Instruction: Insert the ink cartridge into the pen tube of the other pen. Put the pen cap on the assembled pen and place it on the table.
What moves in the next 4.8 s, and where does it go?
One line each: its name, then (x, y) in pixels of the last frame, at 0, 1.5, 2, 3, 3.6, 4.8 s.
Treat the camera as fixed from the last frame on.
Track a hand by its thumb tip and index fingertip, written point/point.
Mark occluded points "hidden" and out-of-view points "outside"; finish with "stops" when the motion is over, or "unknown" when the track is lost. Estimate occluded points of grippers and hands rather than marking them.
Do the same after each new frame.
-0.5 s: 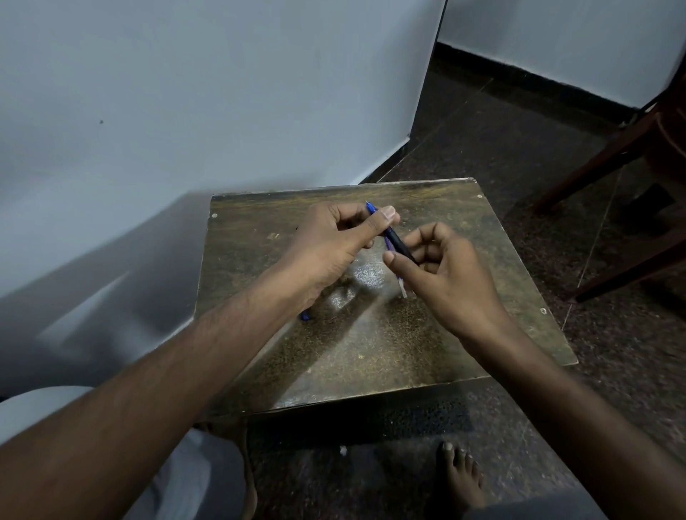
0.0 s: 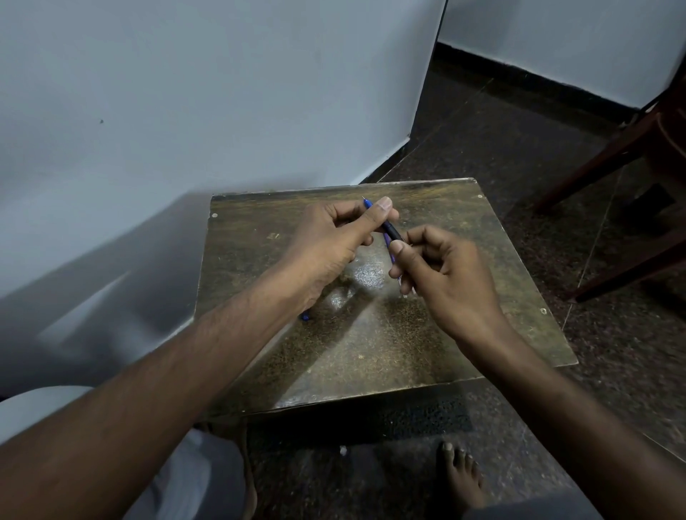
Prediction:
black pen with blue tip: (396, 238) (394, 238) (403, 237) (387, 242) (394, 251) (358, 262)
dark blue pen cap: hidden hidden hidden (360, 202) (382, 222) (353, 234)
black capped pen with white lettering: (304, 314) (304, 314) (304, 314) (304, 314) (304, 314) (324, 275)
left hand: (387, 199)/(394, 215) (333, 225)/(313, 225) (343, 215)/(341, 213) (348, 178)/(349, 183) (373, 207)/(375, 207) (335, 255)/(317, 252)
right hand: (396, 245)/(391, 250) (394, 243)/(384, 260) (402, 241)/(391, 258) (391, 248)/(380, 269) (398, 255)/(385, 278) (347, 274)/(364, 267)

